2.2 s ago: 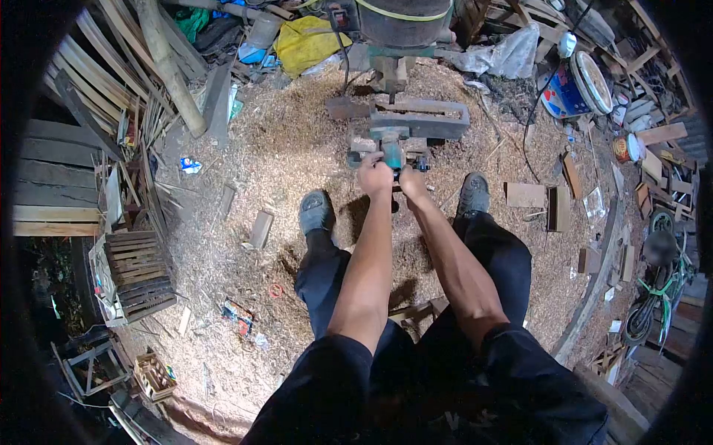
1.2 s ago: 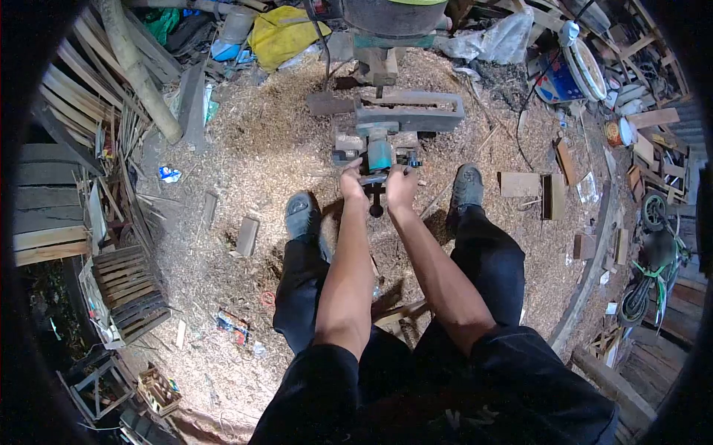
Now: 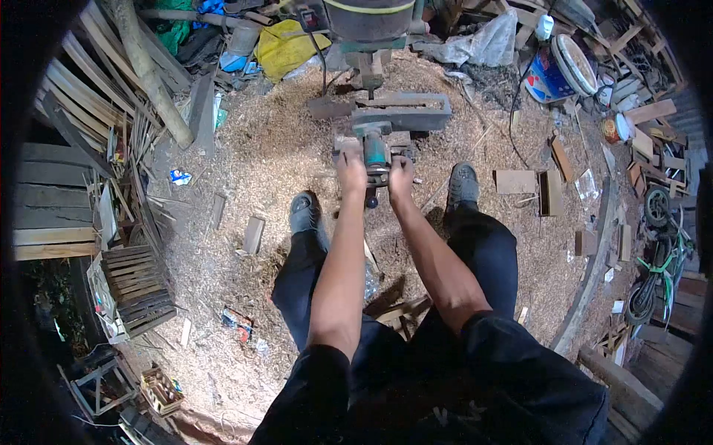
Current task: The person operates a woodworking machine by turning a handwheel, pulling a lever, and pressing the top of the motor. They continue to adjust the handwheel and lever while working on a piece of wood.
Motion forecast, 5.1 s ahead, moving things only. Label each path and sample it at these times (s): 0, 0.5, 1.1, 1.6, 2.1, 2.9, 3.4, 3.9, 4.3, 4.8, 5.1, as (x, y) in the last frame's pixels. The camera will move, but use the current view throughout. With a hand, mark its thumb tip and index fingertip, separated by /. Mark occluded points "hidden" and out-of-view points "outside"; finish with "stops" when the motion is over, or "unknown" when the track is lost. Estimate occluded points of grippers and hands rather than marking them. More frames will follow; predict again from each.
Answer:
slotted wooden block: (401, 110) (401, 110) (401, 110) (401, 110) (387, 110) (340, 115) stops
left hand: (352, 149)/(356, 149) (345, 161)/(357, 162) (344, 164)/(359, 164) (347, 161)/(355, 164) (322, 114)/(322, 117) (292, 127)/(293, 128) (298, 130)/(296, 129) (320, 118)/(303, 110) (335, 65)/(305, 23) (365, 157)/(356, 146) (339, 164)/(336, 168)
right hand: (396, 159)/(393, 158) (397, 160)/(394, 161) (407, 153)/(407, 154) (424, 184)/(441, 183) (440, 100)/(430, 107) (392, 112)/(389, 114) (390, 122)/(393, 115) (398, 113)/(400, 105) (395, 64)/(388, 56) (407, 147)/(403, 158) (435, 134)/(407, 150)

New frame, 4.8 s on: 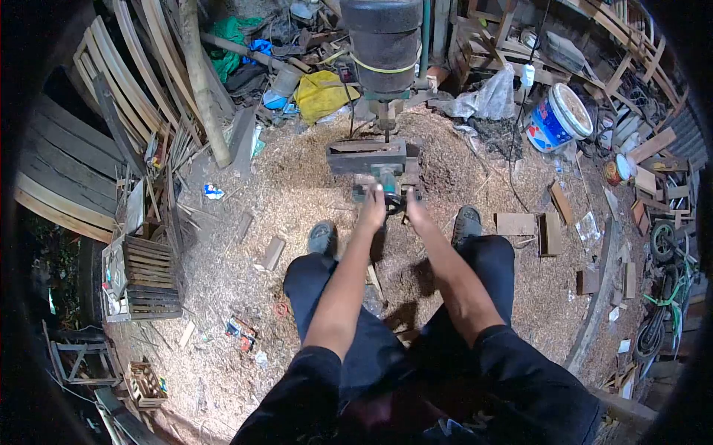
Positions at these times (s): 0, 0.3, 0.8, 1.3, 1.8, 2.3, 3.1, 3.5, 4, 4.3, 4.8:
left hand: (379, 186)/(373, 179) (358, 193)/(354, 198) (359, 183)/(361, 188) (374, 182)/(367, 179) (379, 189)/(381, 194) (375, 194)/(373, 193) (375, 196)/(374, 197) (371, 201)/(371, 193) (376, 194)/(375, 184) (367, 191)/(370, 188) (362, 194)/(368, 200)
right hand: (411, 179)/(410, 191) (434, 169)/(412, 183) (422, 182)/(407, 186) (420, 192)/(406, 194) (404, 192)/(401, 198) (407, 192)/(399, 202) (406, 198)/(394, 205) (400, 198)/(395, 207) (408, 206)/(394, 203) (407, 196)/(398, 200) (407, 196)/(401, 207)

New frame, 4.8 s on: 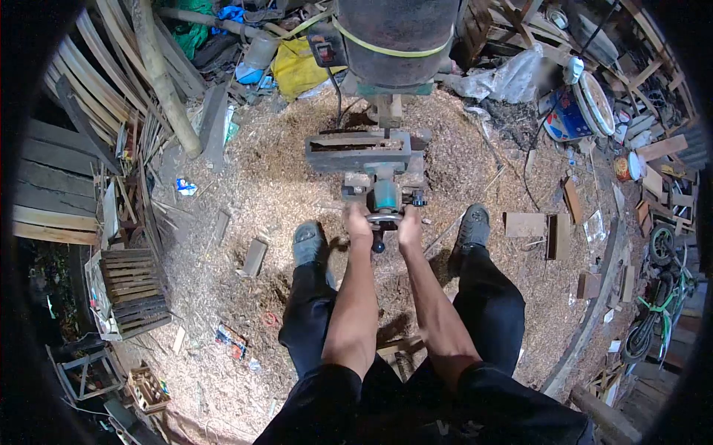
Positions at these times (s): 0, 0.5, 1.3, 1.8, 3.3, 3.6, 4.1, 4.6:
round metal handwheel: (383, 218) (392, 220) (390, 218) (387, 217) (385, 230) (385, 230) (387, 232) (387, 219)
long green lever with black grip: (472, 31) (472, 31) (472, 31) (472, 31) hidden (541, 76) (531, 193) (477, 126)
left hand: (353, 201)/(361, 207) (373, 196)/(375, 207) (370, 198)/(377, 205) (364, 201)/(370, 208) unknown

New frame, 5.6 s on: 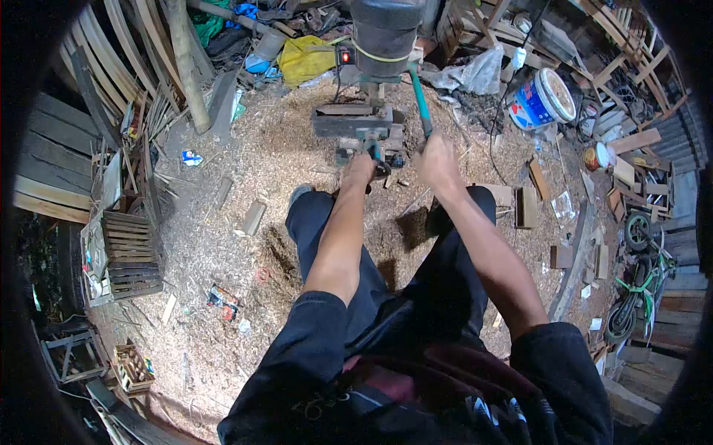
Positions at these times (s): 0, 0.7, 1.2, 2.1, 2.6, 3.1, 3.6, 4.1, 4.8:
long green lever with black grip: (422, 107) (410, 124) (419, 101) (427, 15) (427, 15) (432, 4) (436, 40) (433, 63) (426, 94)
left hand: (369, 164)/(366, 160) (376, 168)/(367, 156) (379, 176)/(369, 154) (366, 189)/(362, 189) (364, 190)/(352, 185) (378, 164)/(371, 147) (382, 131)/(377, 112) (376, 152)/(371, 138) (367, 161)/(366, 157)
right hand: (418, 148)/(432, 140) (403, 172)/(415, 157) (427, 143)/(427, 130) (380, 172)/(387, 171) (390, 162)/(395, 161) outside (478, 0)/(450, 14) (443, 62)/(439, 71) (427, 123)/(438, 122)

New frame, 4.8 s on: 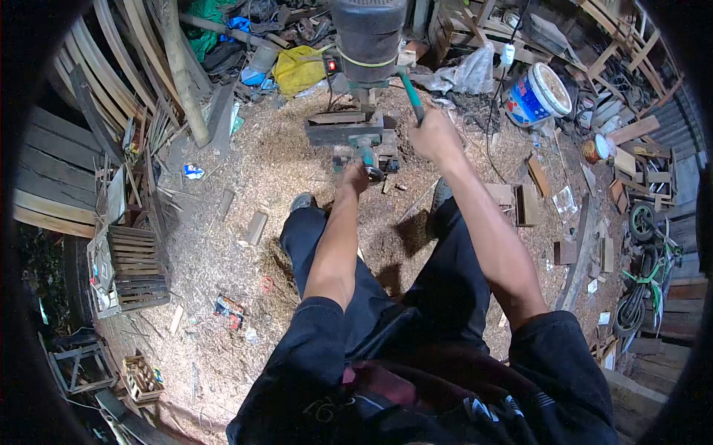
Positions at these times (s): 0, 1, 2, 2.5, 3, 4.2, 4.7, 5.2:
long green lever with black grip: (413, 98) (402, 125) (408, 27) (408, 27) (408, 27) (422, 33) (428, 85) (413, 81)
left hand: (362, 168)/(362, 164) (370, 174)/(366, 161) (360, 198)/(353, 192) (345, 196)/(343, 195) (351, 163)/(348, 161) (371, 29)/outside (363, 138)/(354, 123) (360, 175)/(359, 168)
right hand: (413, 128)/(425, 125) (398, 173)/(409, 155) (389, 161)/(395, 157) (375, 186)/(381, 182) (385, 153)/(389, 153) outside (437, 66)/(427, 89) (415, 100)/(424, 98)

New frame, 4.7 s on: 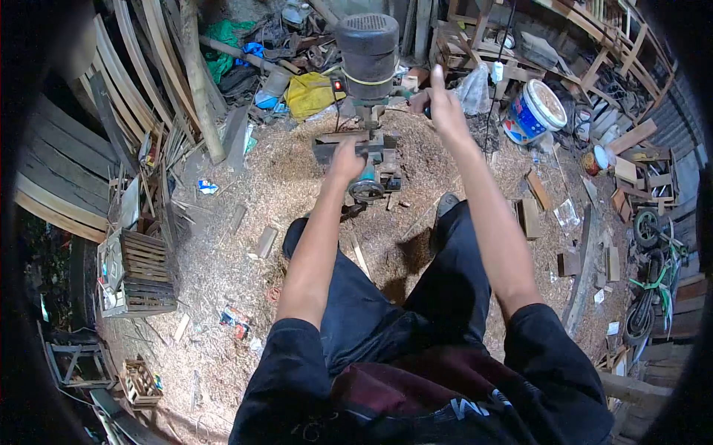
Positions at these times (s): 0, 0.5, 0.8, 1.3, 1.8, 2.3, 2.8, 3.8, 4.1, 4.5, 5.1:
long green lever with black grip: (418, 100) (407, 99) (408, 108) (407, 124) (402, 145) (404, 137) (408, 77) (401, 51) (401, 51) (401, 51) (407, 12)
left hand: (366, 151)/(357, 138) (365, 190)/(364, 184) (361, 189)/(358, 184) (364, 184)/(363, 177) (364, 183)/(364, 179) (368, 187)/(364, 179) (356, 204)/(349, 196) (343, 213)/(338, 212) (339, 171)/(336, 169) (383, 28)/(363, 3) (393, 26)/(375, 8)
right hand: (423, 82)/(416, 103) (407, 113)/(416, 113) (409, 131)/(420, 127) (408, 153)/(419, 153) (396, 184)/(403, 177) (405, 182)/(406, 167) (416, 71)/(414, 66) (362, 185)/(367, 174) (382, 160)/(383, 158) (414, 58)/(411, 64) outside

